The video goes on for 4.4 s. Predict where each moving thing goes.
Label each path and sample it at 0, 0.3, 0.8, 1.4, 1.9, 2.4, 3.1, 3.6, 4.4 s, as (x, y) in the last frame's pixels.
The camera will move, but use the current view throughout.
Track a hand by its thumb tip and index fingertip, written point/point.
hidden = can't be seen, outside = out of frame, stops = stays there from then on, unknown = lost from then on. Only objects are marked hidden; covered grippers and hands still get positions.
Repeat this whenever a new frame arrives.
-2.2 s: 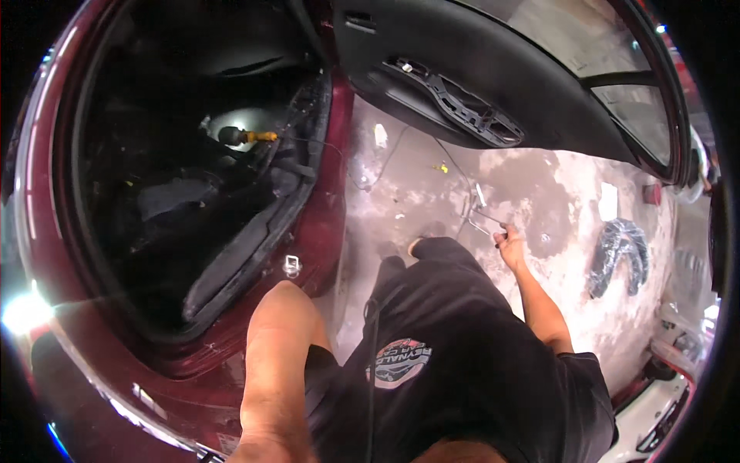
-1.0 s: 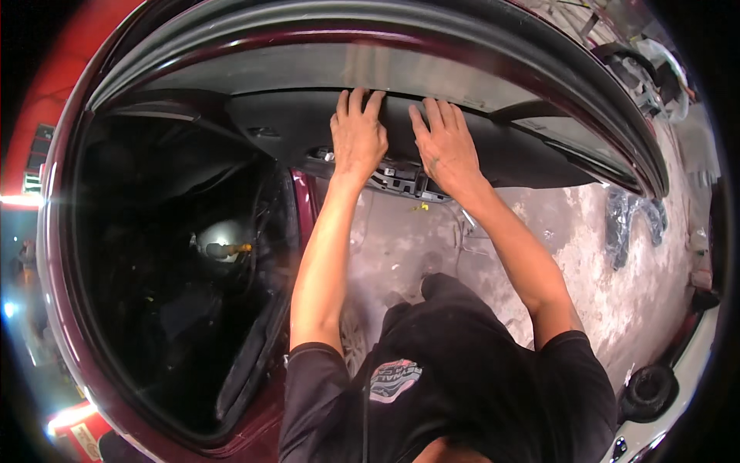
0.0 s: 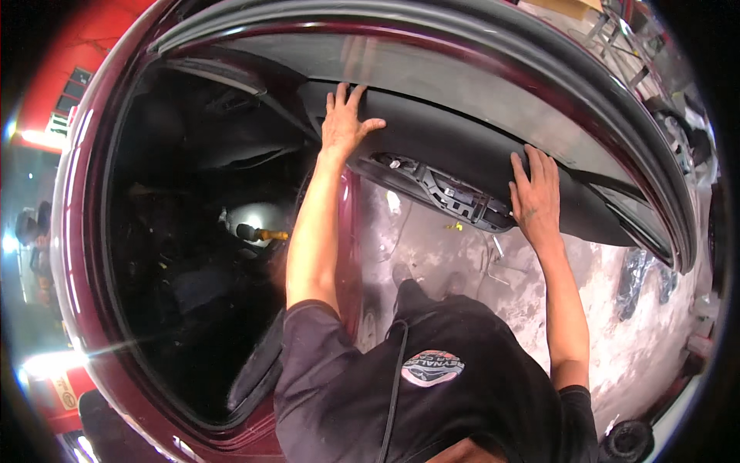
left hand: (383, 125)/(362, 86) (387, 123)/(356, 84) (397, 121)/(356, 89) (391, 118)/(362, 93) (421, 249)/(420, 237) (456, 282)/(459, 274) (460, 284)/(466, 276) (417, 279)/(424, 267) (452, 317)/(454, 307)
right hand: (519, 184)/(518, 154) (524, 181)/(521, 151) (521, 182)/(514, 147) (521, 204)/(522, 171) (491, 302)/(497, 295) (478, 345)/(482, 344) (437, 364)/(437, 364) (460, 366)/(466, 362) (422, 386)/(415, 379)

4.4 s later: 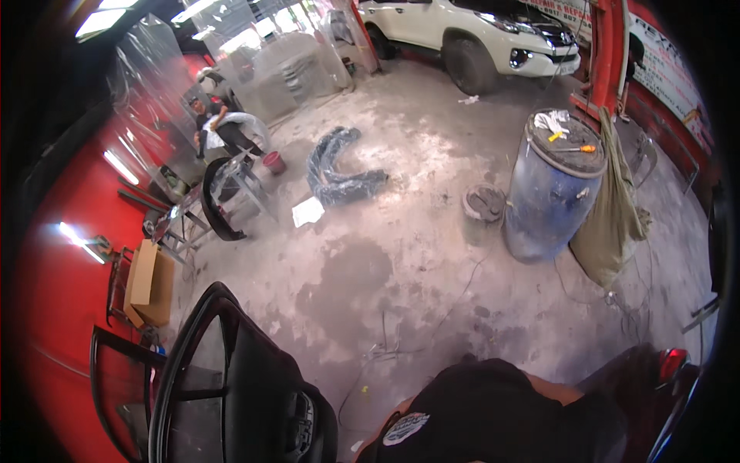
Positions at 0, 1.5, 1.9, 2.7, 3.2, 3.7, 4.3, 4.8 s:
left hand: (418, 396)/(414, 393) (520, 346)/(516, 345) (547, 320)/(542, 320) (647, 250)/(648, 257) (679, 237)/(683, 253) (704, 243)/(706, 260) (653, 315)/(647, 325) (628, 298)/(626, 302)
right hand: (504, 377)/(504, 383) (530, 374)/(523, 373) (538, 393)/(538, 387) (696, 295)/(693, 297) (673, 304)/(669, 310) (546, 390)/(542, 391) (633, 352)/(622, 356) (615, 375)/(612, 375)

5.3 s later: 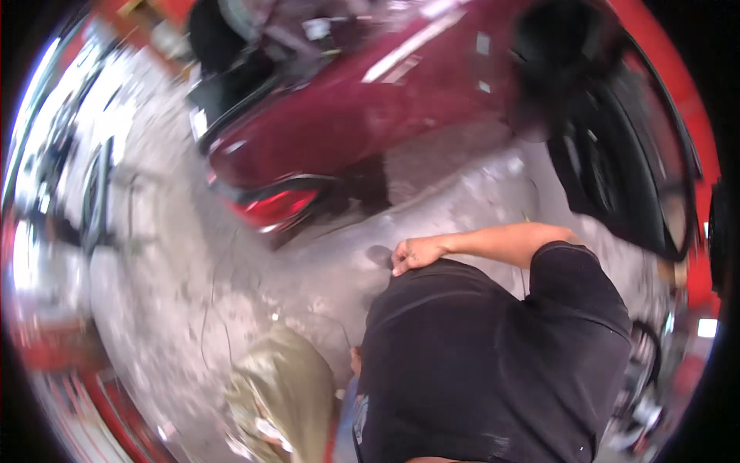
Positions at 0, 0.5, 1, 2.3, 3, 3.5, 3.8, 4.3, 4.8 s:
work lamp with yellow handle: hidden (501, 70) (501, 70) (501, 70) (517, 51) (534, 41) (539, 50) (527, 38) (493, 51)
left hand: (359, 341)/(360, 342) (393, 287)/(390, 284) (474, 232)/(474, 226) (523, 105)/(522, 102) (478, 69)/(468, 60) (470, 73)/(456, 66) (469, 75)/(452, 67) (476, 72)/(458, 66) (493, 62)/(488, 64)
right hand: (396, 270)/(402, 268) (478, 283)/(479, 284) (514, 234)/(513, 232) (519, 96)/(522, 92) (523, 63)/(519, 63) (540, 51)/(538, 53) (543, 61)/(541, 63) (529, 48)/(527, 48) (501, 59)/(498, 59)

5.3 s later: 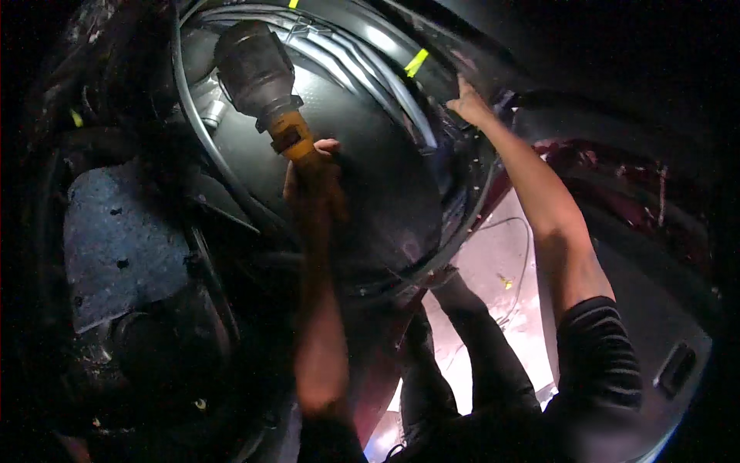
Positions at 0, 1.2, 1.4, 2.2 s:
work lamp with yellow handle: (283, 122) (288, 126) (286, 126) (297, 112)
left hand: (330, 165)/(321, 150) (334, 164)/(329, 143) (331, 168)/(332, 145) (349, 153)/(341, 143)
right hand: (444, 100)/(456, 75) (440, 81)/(445, 63) (438, 77)/(442, 64) (411, 45)/(407, 22)

